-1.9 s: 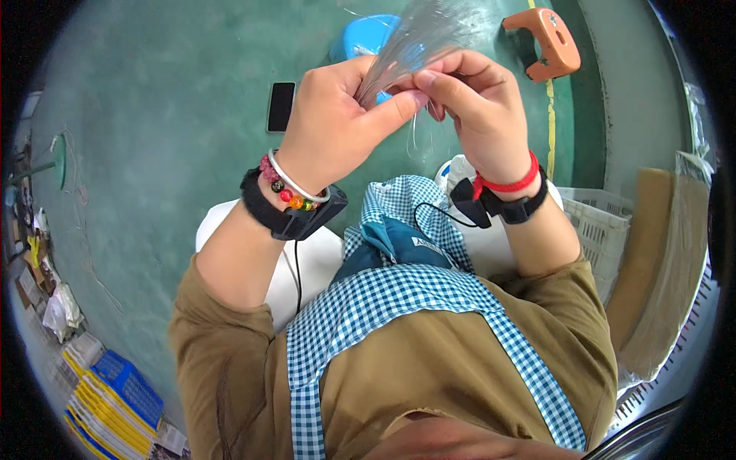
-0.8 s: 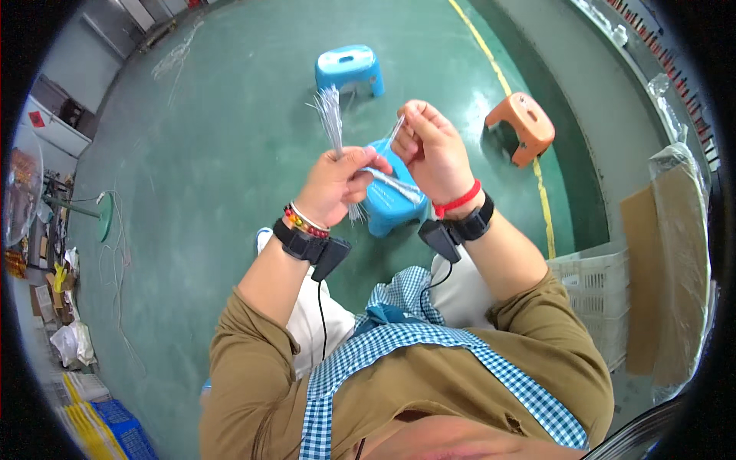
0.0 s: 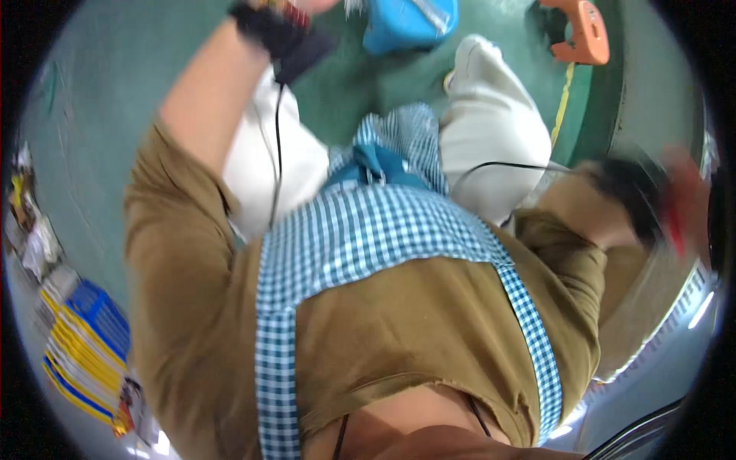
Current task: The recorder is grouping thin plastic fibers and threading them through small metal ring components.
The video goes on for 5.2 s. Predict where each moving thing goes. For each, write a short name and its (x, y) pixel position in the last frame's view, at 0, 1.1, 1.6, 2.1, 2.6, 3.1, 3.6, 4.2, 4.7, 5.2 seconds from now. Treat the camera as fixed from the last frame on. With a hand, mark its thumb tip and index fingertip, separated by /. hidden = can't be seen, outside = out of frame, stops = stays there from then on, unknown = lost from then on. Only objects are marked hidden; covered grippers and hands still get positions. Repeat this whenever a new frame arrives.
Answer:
large bundle of thin plastic fibers: (354, 6) hidden outside outside outside hidden hidden (93, 85) (140, 98) (104, 81)
few fiber strands with small metal ring: hidden hidden hidden outside outside hidden hidden (100, 50) (160, 84) (114, 80)
right hand: outside/(464, 6) (465, 327)/(438, 340) (555, 426)/(516, 422) (460, 328)/(449, 303) (655, 295)/(634, 205) unknown

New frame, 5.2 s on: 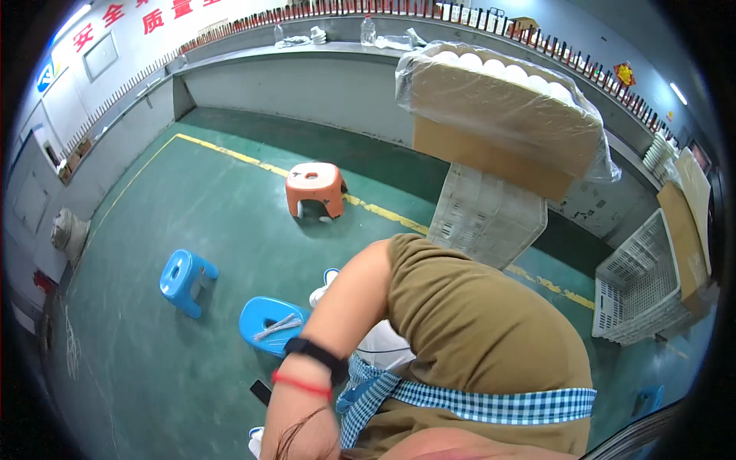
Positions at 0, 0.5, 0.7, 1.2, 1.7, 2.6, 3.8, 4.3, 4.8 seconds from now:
large bundle of thin plastic fibers: outside outside (147, 456) outside (195, 393) (207, 380) (215, 380) (222, 413) (231, 446)
few fiber strands with small metal ring: outside (150, 444) (156, 440) (161, 431) (184, 360) (210, 344) (225, 346) hidden hidden
left hand: (352, 418)/(335, 428) (334, 386)/(330, 396) (204, 437)/(208, 439) (166, 443)/(175, 442) (193, 377)/(201, 371) (214, 366)/(225, 364) (223, 369)/(237, 372) unknown
right hand: outside (469, 417)/(444, 412) (504, 391)/(475, 395) outside/(453, 450) outside/(278, 451) (211, 329)/(203, 326) (216, 328)/(214, 333) unknown

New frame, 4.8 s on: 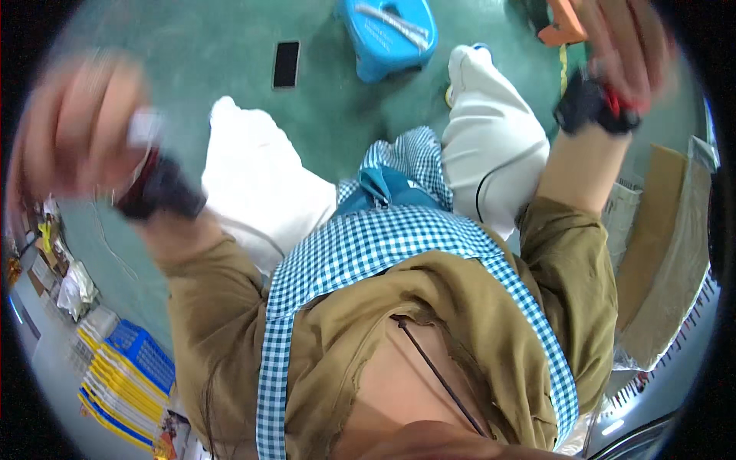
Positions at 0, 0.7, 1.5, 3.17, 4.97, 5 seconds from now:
large bundle of thin plastic fibers: (143, 129) (117, 173) (100, 214) outside outside outside
left hand: (35, 160)/(37, 196) outside (136, 195)/(156, 194) outside outside outside

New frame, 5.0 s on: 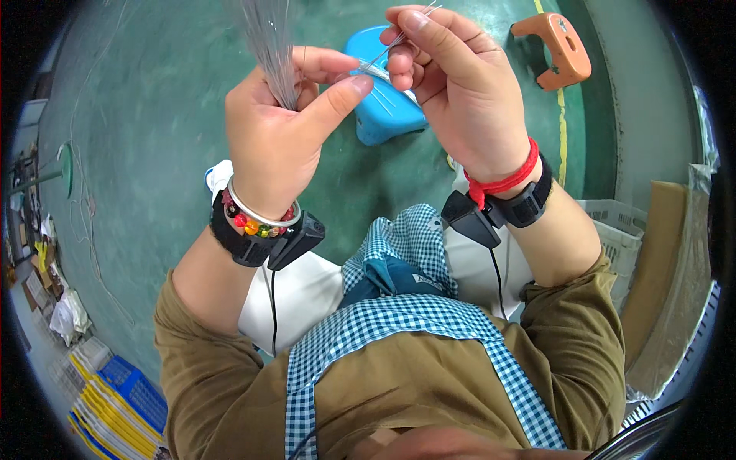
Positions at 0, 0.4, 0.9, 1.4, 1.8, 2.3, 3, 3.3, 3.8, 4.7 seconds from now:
large bundle of thin plastic fibers: (281, 83) (285, 86) (274, 87) (273, 81) (291, 84) (279, 82) (274, 77) (264, 67) (274, 72) (225, 80)
few fiber strands with small metal ring: (386, 51) (382, 55) (377, 55) (382, 50) (389, 42) (348, 51) (356, 60) (361, 68) (378, 77) (313, 13)
left hand: (358, 83)/(348, 67) (359, 85)/(348, 64) (354, 82)/(345, 58) (356, 83)/(348, 62) (364, 88)/(359, 74) (352, 81)/(352, 71) (338, 66)/(341, 65) (335, 64)/(338, 66) (342, 75)/(344, 72) (213, 37)/(226, 25)
right hand: (420, 12)/(396, 14) (425, 10)/(399, 13) (433, 8)/(406, 10) (449, 0)/(423, 9) (432, 9)/outside (373, 63)/(366, 56) (384, 39)/(363, 44) (432, 13)/(398, 1) (473, 5)/outside (480, 7)/(468, 17)

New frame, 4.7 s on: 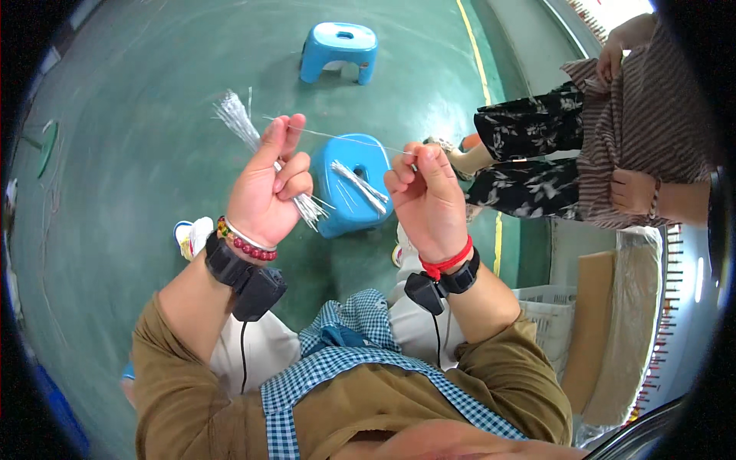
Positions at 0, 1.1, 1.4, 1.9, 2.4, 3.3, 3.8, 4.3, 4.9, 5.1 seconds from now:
large bundle of thin plastic fibers: (270, 159) (266, 157) (255, 164) (270, 158) (256, 157) (331, 170) (333, 172) (296, 163) (309, 176) (288, 164)
few fiber strands with small metal ring: (343, 138) (365, 110) (370, 127) (356, 142) (328, 146) (374, 184) (375, 192) (391, 178) (398, 176) (371, 181)
left hand: (271, 124)/(284, 120) (287, 130)/(317, 143) (247, 127)/(295, 155) (308, 142)/(323, 139) (273, 123)/(292, 120) (361, 192)/(361, 195) (360, 197)/(361, 201) (351, 187)/(342, 185) (359, 207)/(351, 201) (346, 191)/(341, 185)
right hand: (433, 151)/(425, 157) (479, 141)/(462, 153) (464, 148)/(454, 156) (442, 152)/(432, 162) (403, 156)/(397, 165) (388, 169)/(382, 169) (386, 178)/(379, 171) (426, 165)/(418, 169) (427, 163)/(413, 164) (425, 158)/(411, 164)

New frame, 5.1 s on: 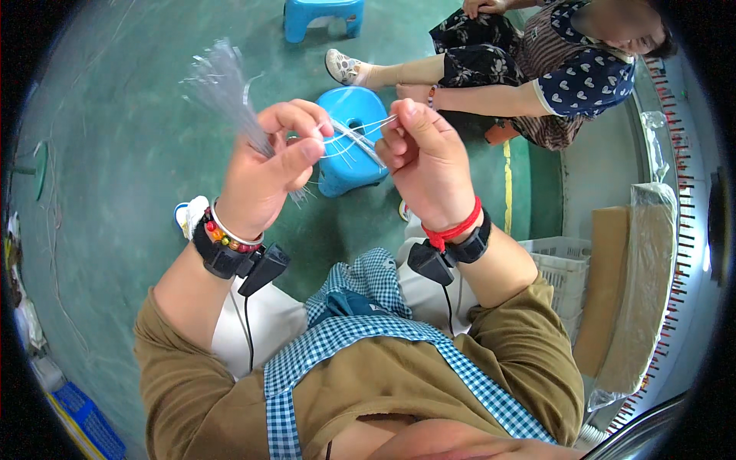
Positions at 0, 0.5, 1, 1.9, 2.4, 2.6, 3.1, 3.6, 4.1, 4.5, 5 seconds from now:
large bundle of thin plastic fibers: (251, 129) (239, 123) (276, 128) (284, 127) (302, 137) (295, 130) (284, 133) (287, 133) (300, 141) (297, 140) (308, 148)
few fiber strands with small metal ring: (352, 133) (339, 143) (347, 135) (352, 140) (359, 138) (365, 122) (357, 127) (365, 126) (375, 138) stops
left hand: (320, 149)/(315, 142) (289, 130)/(295, 126) (339, 146)/(338, 141) (342, 153)/(339, 150) (346, 160)/(340, 154) (346, 146)/(343, 145) (334, 132)/(344, 133) (337, 134)/(342, 128) (348, 161)/(356, 142) (342, 157)/(343, 141) (348, 162)/(355, 165)
right hand: (414, 101)/(399, 110) (388, 99)/(386, 121) (368, 122)/(360, 125) (361, 135)/(351, 127) (388, 108)/(382, 121) (416, 89)/(406, 111) (413, 91)/(404, 112) (419, 88)/(410, 109) (420, 90)/(408, 114) (432, 89)/(400, 92) (412, 95)/(394, 93)

